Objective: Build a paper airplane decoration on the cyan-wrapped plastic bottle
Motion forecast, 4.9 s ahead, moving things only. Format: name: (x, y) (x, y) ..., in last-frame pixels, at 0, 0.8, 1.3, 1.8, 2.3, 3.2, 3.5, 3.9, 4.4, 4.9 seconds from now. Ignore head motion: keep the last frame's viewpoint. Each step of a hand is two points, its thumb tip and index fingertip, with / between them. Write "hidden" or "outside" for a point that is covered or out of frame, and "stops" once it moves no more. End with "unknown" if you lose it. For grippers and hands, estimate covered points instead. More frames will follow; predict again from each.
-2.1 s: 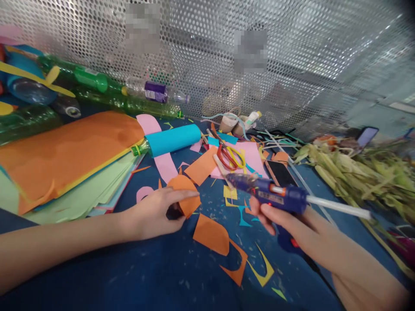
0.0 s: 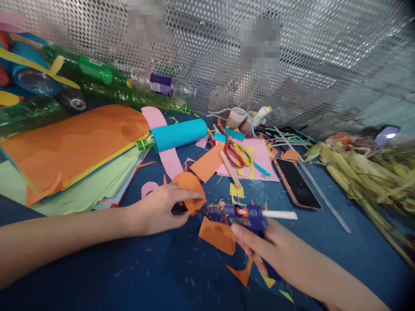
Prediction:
blue hot glue gun: (243, 217) (248, 208) (254, 201) (258, 195) stops
rounded orange paper piece: (217, 236) (217, 236) (217, 236) (217, 236) (217, 233) (217, 216) (214, 219) (213, 219) (211, 221) (212, 223)
left hand: (186, 211)/(203, 198) (185, 211)/(203, 198) (185, 211)/(202, 198) (185, 210)/(204, 198) (185, 208)/(203, 198) (185, 208)/(205, 194) (186, 209)/(204, 194) (185, 209)/(204, 195) (186, 207)/(205, 195) (188, 207)/(197, 213)
right hand: (232, 225)/(237, 243) (238, 216)/(246, 237) unknown

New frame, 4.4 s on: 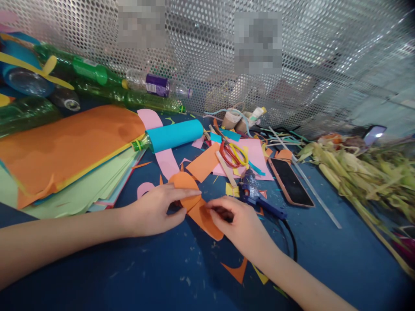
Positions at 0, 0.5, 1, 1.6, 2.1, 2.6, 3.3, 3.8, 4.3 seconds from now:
orange paper tail assembly with fin: (185, 188) (187, 188) (187, 189) (188, 189) (190, 189) (199, 202) (203, 191) (207, 198) (207, 192)
rounded orange paper piece: (206, 219) (206, 221) (207, 222) (205, 224) (206, 224) (210, 238) (232, 255) (206, 229) (198, 237)
left hand: (182, 207)/(200, 195) (183, 207)/(193, 212) (184, 207)/(192, 214) (183, 208)/(193, 214) (186, 212)/(192, 216) (188, 227)/(201, 226) (192, 231)/(197, 199) (194, 228)/(200, 201) (192, 211)/(197, 193)
right hand: (214, 211)/(205, 209) (214, 212)/(205, 210) (214, 212)/(205, 210) (211, 209)/(200, 206) (211, 207)/(200, 205) (213, 208)/(209, 203) (225, 217)/(224, 219) (214, 212)/(213, 212) (210, 212)/(207, 208)

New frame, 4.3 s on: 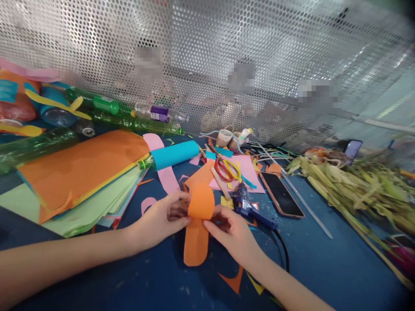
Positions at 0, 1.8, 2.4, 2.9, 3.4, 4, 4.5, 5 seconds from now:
blue hot glue gun: (248, 207) hidden (270, 176) (239, 170) (235, 173) (243, 172) (237, 174) (241, 203)
cyan-wrapped bottle with pink wings: (173, 155) (179, 161) (190, 172) stops
left hand: (190, 220)/(194, 204) (192, 174)/(192, 147) (192, 186)/(196, 164) (195, 188)/(192, 169) (195, 188)/(192, 170) (197, 186)/(193, 171) (196, 188)/(194, 170) (196, 186)/(195, 167)

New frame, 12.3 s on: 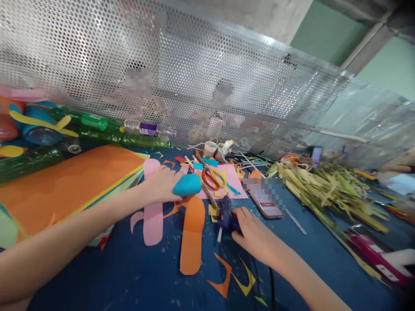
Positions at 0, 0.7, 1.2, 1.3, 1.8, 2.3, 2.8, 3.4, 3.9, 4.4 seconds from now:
orange paper tail assembly with fin: (194, 214) (190, 222) (218, 159) (207, 170) (201, 177) (201, 176) (200, 176) (199, 175) (194, 163) (192, 158)
rounded orange paper piece: (191, 253) (190, 264) (211, 180) (203, 190) (198, 194) (198, 197) (196, 196) (197, 195) (194, 186) (190, 181)
cyan-wrapped bottle with pink wings: (178, 186) (179, 186) (179, 186) (179, 186) (178, 187) (179, 187) (178, 187) (178, 186) (170, 184) (169, 183)
left hand: (181, 199)/(181, 181) (182, 200)/(181, 180) (181, 201)/(183, 176) (180, 201)/(183, 175) (180, 202)/(184, 175) (180, 201)/(184, 177) (180, 201)/(184, 176) (181, 200)/(186, 172) (179, 188)/(184, 168) (176, 186)/(186, 164)
right hand: (239, 228)/(233, 218) (200, 236)/(197, 233) (218, 167)/(218, 162) (211, 175)/(210, 171) (206, 181)/(203, 179) (205, 182)/(203, 181) (198, 183)/(198, 183) (199, 181)/(197, 171) (210, 178)/(209, 177) (205, 179)/(206, 177)

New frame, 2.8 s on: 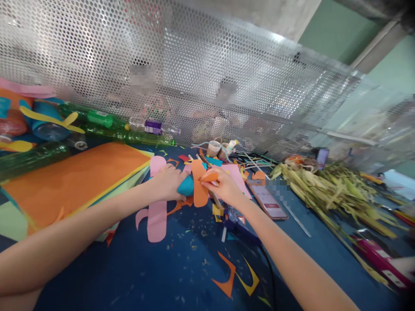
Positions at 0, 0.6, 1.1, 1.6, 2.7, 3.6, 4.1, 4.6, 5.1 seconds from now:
orange paper tail assembly with fin: (204, 175) (204, 174) (199, 162) (198, 157) (208, 175) (208, 174) (208, 176) (208, 170) (203, 164)
rounded orange paper piece: (200, 195) (201, 194) (198, 185) (195, 180) (204, 197) (206, 196) (205, 197) (204, 196) (203, 189)
cyan-wrapped bottle with pink wings: (183, 186) (183, 185) (175, 183) (174, 182) (173, 188) (174, 189) (174, 188) (174, 188) (174, 185)
left hand: (185, 199)/(188, 175) (186, 199)/(191, 171) (184, 187)/(189, 167) (182, 185)/(191, 163) (179, 163)/(177, 161) (162, 191)/(159, 172) (161, 192)/(159, 173) (154, 176)/(156, 172) (154, 171)/(156, 174)
right hand: (203, 182)/(203, 182) (204, 180)/(203, 170) (215, 178)/(214, 177) (211, 179)/(211, 177) (216, 183)/(213, 174) (204, 182)/(204, 179) (204, 183)/(203, 181) (224, 168)/(221, 164) (237, 228)/(250, 224)

